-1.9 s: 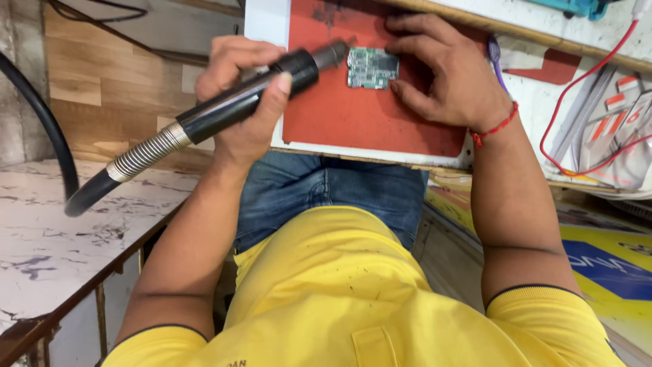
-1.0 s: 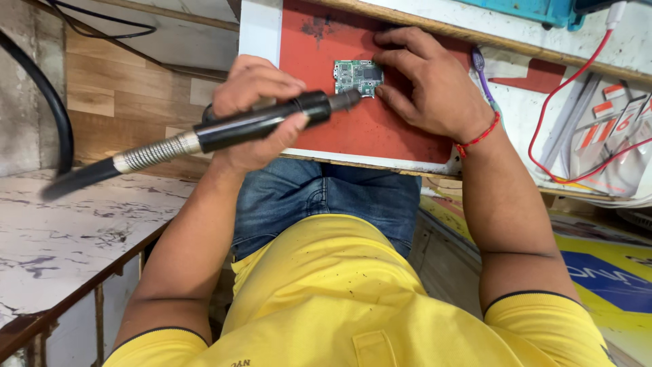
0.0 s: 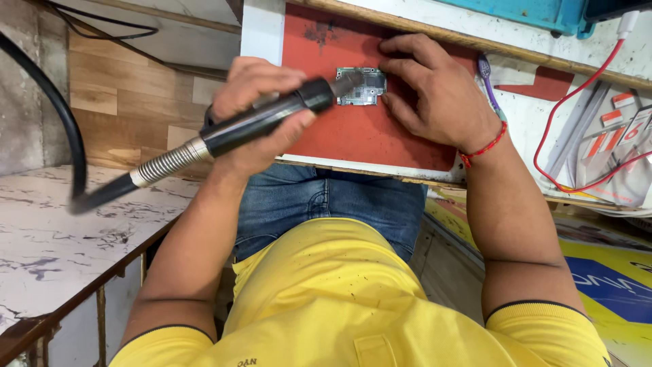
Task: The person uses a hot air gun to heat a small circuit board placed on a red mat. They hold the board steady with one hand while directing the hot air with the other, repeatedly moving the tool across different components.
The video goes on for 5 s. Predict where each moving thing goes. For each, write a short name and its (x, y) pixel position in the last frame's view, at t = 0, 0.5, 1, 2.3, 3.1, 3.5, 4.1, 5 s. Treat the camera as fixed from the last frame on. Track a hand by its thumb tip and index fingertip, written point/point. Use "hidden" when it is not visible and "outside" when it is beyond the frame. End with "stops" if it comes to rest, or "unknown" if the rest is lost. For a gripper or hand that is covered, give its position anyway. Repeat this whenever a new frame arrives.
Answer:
black hot air gun: (248, 124) (238, 124) (245, 121) (264, 136) (245, 128) (255, 137) (245, 123) (259, 135)
left hand: (312, 110)/(296, 81) (301, 108)/(287, 85) (310, 104)/(292, 83) (326, 134)/(315, 106) (308, 111)/(295, 90) (317, 130)/(306, 108) (305, 104)/(289, 84) (322, 125)/(310, 103)

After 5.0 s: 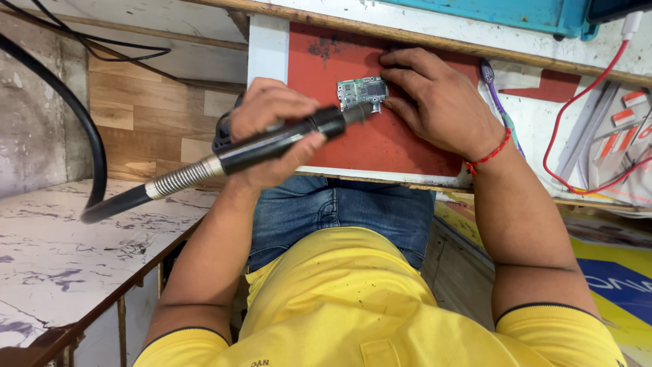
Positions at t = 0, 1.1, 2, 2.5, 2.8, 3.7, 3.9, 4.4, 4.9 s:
black hot air gun: (263, 148) (244, 135) (243, 131) (243, 140) (244, 137) (252, 145) (262, 153) stops
left hand: (322, 136)/(310, 115) (303, 116)/(291, 101) (296, 108)/(286, 96) (299, 115)/(285, 101) (301, 115)/(285, 99) (308, 125)/(296, 110) (320, 147)/(311, 123) stops

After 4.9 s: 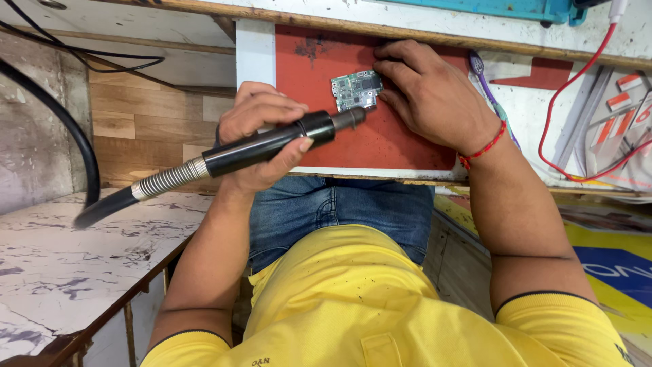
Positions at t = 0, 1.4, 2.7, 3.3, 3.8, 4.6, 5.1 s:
black hot air gun: (251, 150) (240, 127) (235, 133) (236, 138) (235, 141) (249, 151) (253, 151)
left hand: (310, 142)/(300, 119) (291, 109)/(278, 91) (288, 108)/(277, 92) (293, 116)/(277, 98) (286, 115)/(273, 101) (305, 132)/(292, 118) (310, 143)/(300, 121)

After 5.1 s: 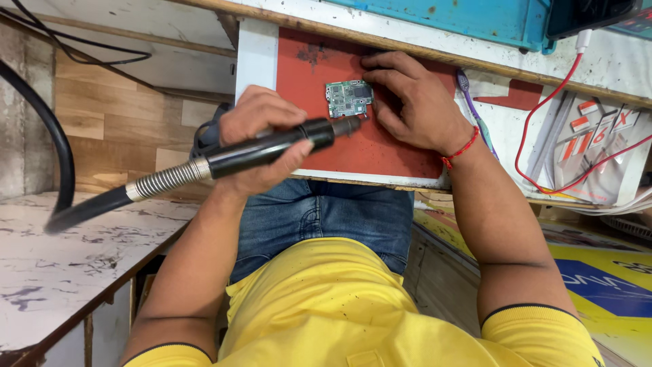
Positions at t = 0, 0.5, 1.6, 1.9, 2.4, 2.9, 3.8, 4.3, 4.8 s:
black hot air gun: (251, 152) (249, 156) (245, 145) (227, 136) (236, 136) (240, 140) (236, 143) (240, 144) (236, 138)
left hand: (308, 147)/(298, 124) (304, 151)/(294, 131) (306, 127)/(290, 104) (282, 109)/(267, 95) (291, 114)/(276, 98) (299, 125)/(286, 108) (298, 125)/(285, 111) (299, 124)/(282, 110) (295, 117)/(283, 105)
right hand: (379, 106)/(366, 76) (377, 105)/(367, 76) (380, 105)/(369, 77) (378, 112)/(367, 76) (379, 113)/(367, 84) (375, 113)/(368, 81) (375, 107)/(367, 77) (376, 108)/(366, 79) (372, 119)/(363, 78)

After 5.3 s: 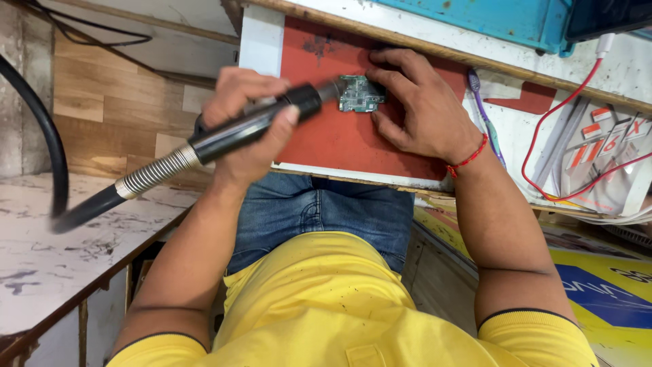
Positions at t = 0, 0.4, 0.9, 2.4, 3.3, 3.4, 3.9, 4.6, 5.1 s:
black hot air gun: (238, 133) (248, 140) (251, 143) (249, 140) (236, 136) (238, 135) (250, 141) (252, 139) (258, 142)
left hand: (294, 110)/(280, 94) (310, 128)/(297, 108) (309, 137)/(300, 111) (310, 132)/(300, 110) (295, 121)/(285, 105) (297, 118)/(285, 104) (310, 130)/(300, 110) (316, 127)/(302, 107) (321, 130)/(309, 110)

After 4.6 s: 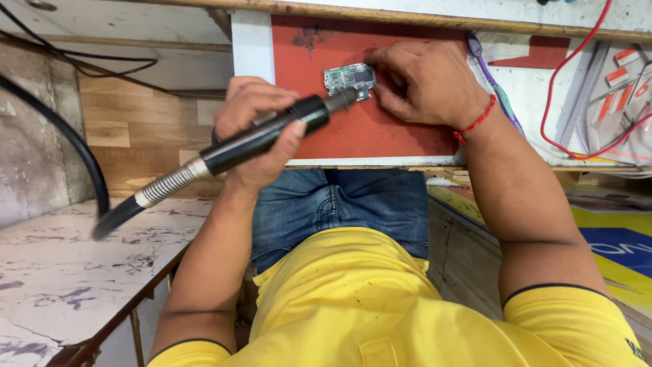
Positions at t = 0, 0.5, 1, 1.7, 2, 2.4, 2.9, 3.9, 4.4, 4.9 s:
black hot air gun: (247, 143) (253, 145) (241, 142) (229, 139) (230, 131) (209, 132) (231, 136) stops
left hand: (309, 122)/(292, 104) (314, 124)/(299, 106) (299, 117)/(282, 99) (282, 115)/(271, 100) (279, 108)/(266, 94) (252, 105)/(240, 87) (286, 115)/(275, 102) (290, 119)/(280, 103) (285, 114)/(273, 96) (289, 118)/(277, 101)
right hand: (381, 88)/(370, 60) (381, 88)/(372, 61) (377, 89)/(369, 61) (376, 87)/(376, 61) (376, 92)/(370, 59) (367, 110)/(380, 28) (381, 85)/(366, 54) (373, 109)/(414, 31) (407, 146)/(436, 26) (375, 91)/(372, 61)

